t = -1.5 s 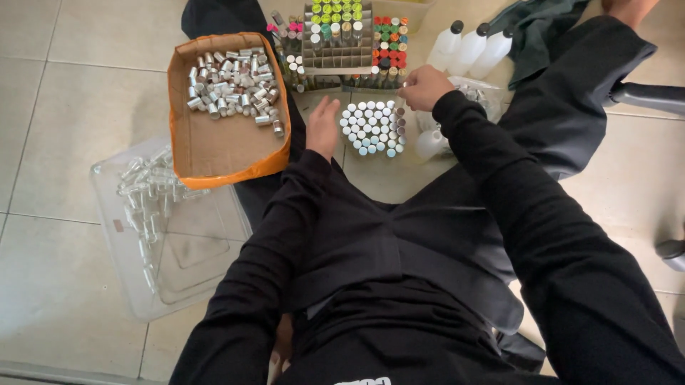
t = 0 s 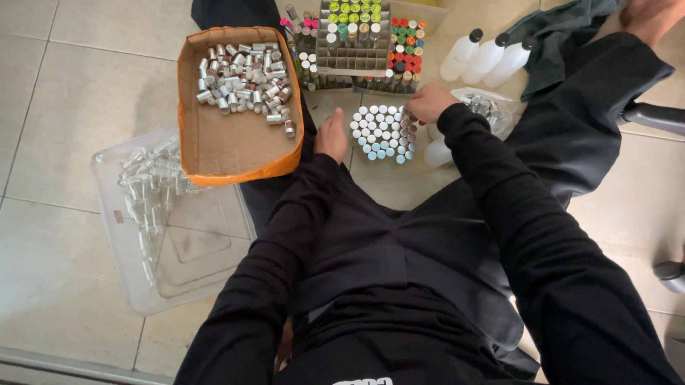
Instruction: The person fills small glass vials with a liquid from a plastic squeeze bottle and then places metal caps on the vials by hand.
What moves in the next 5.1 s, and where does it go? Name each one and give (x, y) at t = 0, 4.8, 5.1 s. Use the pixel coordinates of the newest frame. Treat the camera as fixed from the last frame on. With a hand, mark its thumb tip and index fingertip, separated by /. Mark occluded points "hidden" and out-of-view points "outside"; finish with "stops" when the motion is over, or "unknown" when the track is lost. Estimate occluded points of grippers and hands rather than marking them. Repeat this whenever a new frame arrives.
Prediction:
small clear glass vial: hidden (127, 117) (247, 108)
left hand: (340, 108)/(340, 116) (136, 109)/(143, 97) (259, 107)/(263, 93)
right hand: (405, 106)/(407, 110) (559, 139)/(560, 135) (513, 127)/(516, 117)

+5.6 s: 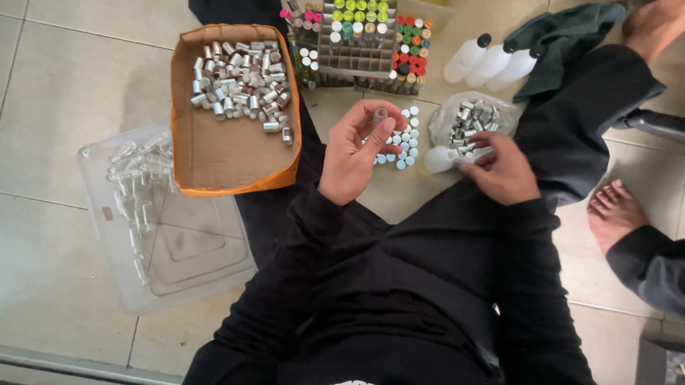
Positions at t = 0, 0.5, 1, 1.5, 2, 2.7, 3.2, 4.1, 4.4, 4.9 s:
small clear glass vial: (378, 119) (388, 128) (378, 138) (383, 142) (373, 124) (361, 134) (379, 137) (393, 149) (393, 155) (385, 159)
uncapped white plastic squeeze bottle: (439, 159) (441, 149) (453, 145) (484, 138) (476, 112) (455, 119) (455, 132) (452, 146) (450, 149) (439, 152)
left hand: (392, 118)/(398, 113) (403, 127)/(410, 122) (393, 137)/(400, 128) (394, 142)/(404, 129) (386, 133)/(398, 109) (377, 141)/(386, 120) (394, 144)/(404, 126) (409, 160)/(418, 128) (411, 163)/(417, 132) (403, 168)/(409, 137)
right hand: (465, 167)/(475, 136) (439, 164)/(449, 133) (443, 153)/(465, 131) (479, 129)/(501, 92) (450, 138)/(494, 66) (428, 139)/(448, 80) (429, 142)/(441, 97) (437, 140)/(435, 118) (437, 140)/(434, 120) (427, 145)/(425, 126)

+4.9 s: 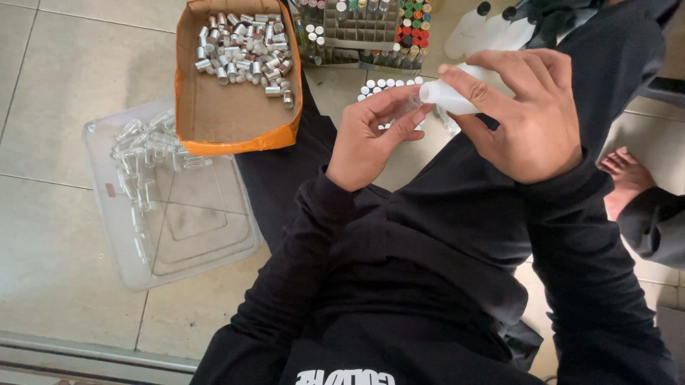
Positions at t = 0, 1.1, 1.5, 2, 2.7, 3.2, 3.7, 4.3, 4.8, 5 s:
left hand: (423, 117)/(427, 88) (429, 124)/(431, 90) (428, 124)/(429, 92) (428, 125)/(428, 93) (430, 127)/(429, 95) stops
right hand: (444, 97)/(444, 71) (458, 94)/(448, 71) (458, 93)/(449, 72) (464, 93)/(448, 76) (475, 95)/(448, 77) (473, 94)/(449, 78) (472, 98)/(449, 79) (474, 99)/(449, 78) stops

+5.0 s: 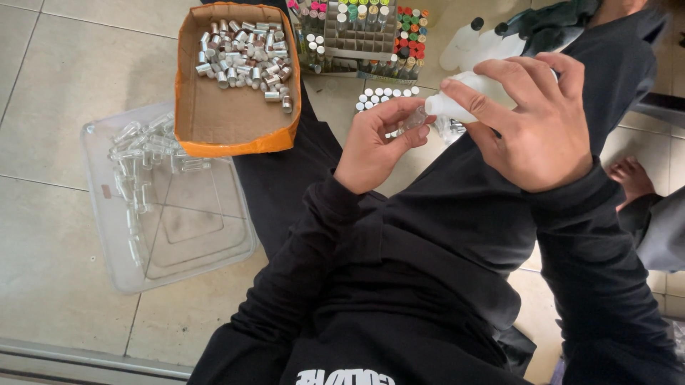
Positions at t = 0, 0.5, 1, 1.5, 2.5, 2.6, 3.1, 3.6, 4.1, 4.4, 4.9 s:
small clear glass vial: (411, 121) (412, 120) (412, 121) (412, 121) (408, 114) (403, 112) (385, 104) (383, 107) (363, 109) (362, 113) (355, 114)
uncapped white plastic squeeze bottle: (471, 96) (471, 96) (471, 98) (472, 97) (470, 101) (476, 96) (484, 41) (454, 63) (435, 82) (432, 83) (428, 86)
left hand: (431, 131)/(431, 104) (431, 131)/(432, 105) (429, 132)/(430, 106) (429, 133)/(428, 105) (421, 126)/(428, 107) (415, 123)/(422, 104) (397, 114)/(404, 93) (396, 118)/(400, 97) (375, 118)/(370, 104) (374, 122)/(370, 109) (363, 126)/(362, 109)
right hand: (473, 109)/(447, 85) (473, 108)/(447, 85) (471, 110)/(446, 87) (468, 109)/(446, 87) (449, 124)/(466, 74) (455, 112)/(479, 63) (462, 49)/(500, 6) (439, 69)/(465, 42) (423, 85)/(444, 64) (421, 91)/(438, 68) (439, 92)/(438, 70)

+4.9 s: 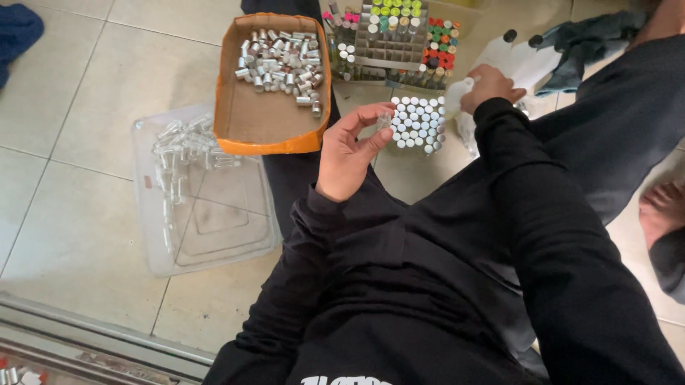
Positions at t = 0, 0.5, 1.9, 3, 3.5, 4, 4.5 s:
small clear glass vial: (382, 121) (389, 122) (428, 162) (402, 148) (423, 153) (422, 153) (434, 144)
left hand: (389, 133)/(389, 116) (400, 130)/(395, 114) (309, 135)/(305, 133) (318, 113)/(315, 106) (321, 117)/(318, 114) (315, 108)/(313, 104) (360, 104)/(369, 93)
right hand: (468, 104)/(468, 83) (432, 119)/(430, 96) (415, 171)/(414, 167) (389, 157)/(389, 156) (412, 164)/(413, 164) (410, 164)/(407, 158) (428, 155)/(431, 130)

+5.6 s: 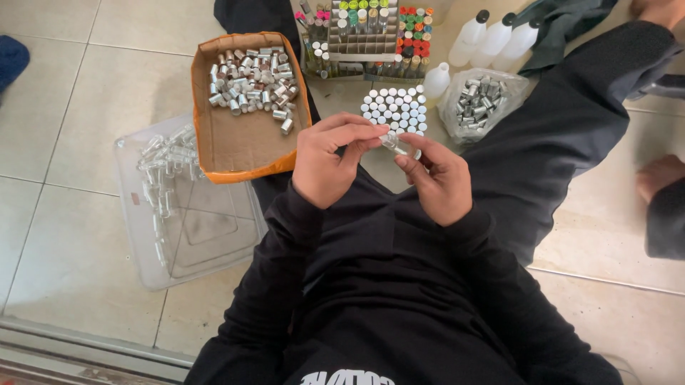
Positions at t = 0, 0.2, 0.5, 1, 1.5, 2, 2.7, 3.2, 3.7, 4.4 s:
small clear glass vial: (400, 148) (400, 149) (402, 145) (401, 147) (408, 135) (374, 125) (373, 127) (372, 131) (389, 142) (390, 150)
small translucent plastic vial stopper: (385, 138) (386, 140) (386, 139) (389, 142) (397, 121) (372, 108) (387, 116) (387, 122) (408, 138) hidden
silver metal cap: hidden hidden hidden hidden hidden hidden hidden (472, 118) (427, 138) (417, 149)
left hand: (376, 130)/(388, 129) (375, 131)/(388, 136) (379, 130)/(389, 134) (383, 133)/(392, 135) (402, 123)/(404, 112) (370, 109)/(383, 107) (380, 129)/(376, 116) (383, 130)/(378, 116) (397, 143)/(391, 132) (408, 156)/(400, 141)
right hand: (401, 156)/(404, 134) (401, 154)/(403, 134) (409, 146)/(403, 131) (411, 143)/(399, 148) (427, 134)/(405, 136) (483, 78)/(493, 102) (479, 113)/(477, 111) (474, 116)/(474, 103) (428, 142)/(431, 128) (437, 132)/(419, 152)

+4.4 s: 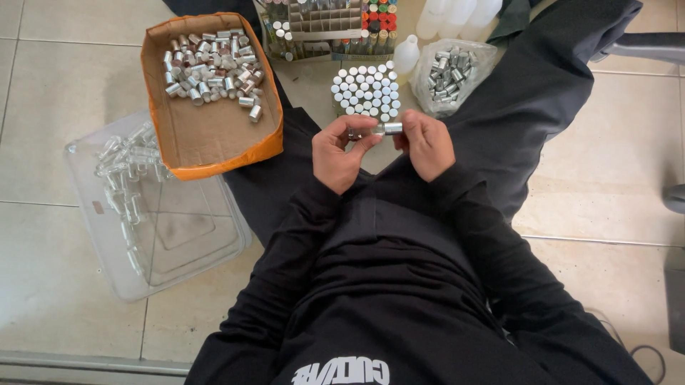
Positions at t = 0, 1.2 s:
right hand: (412, 109)/(395, 132) (395, 132)/(392, 110)

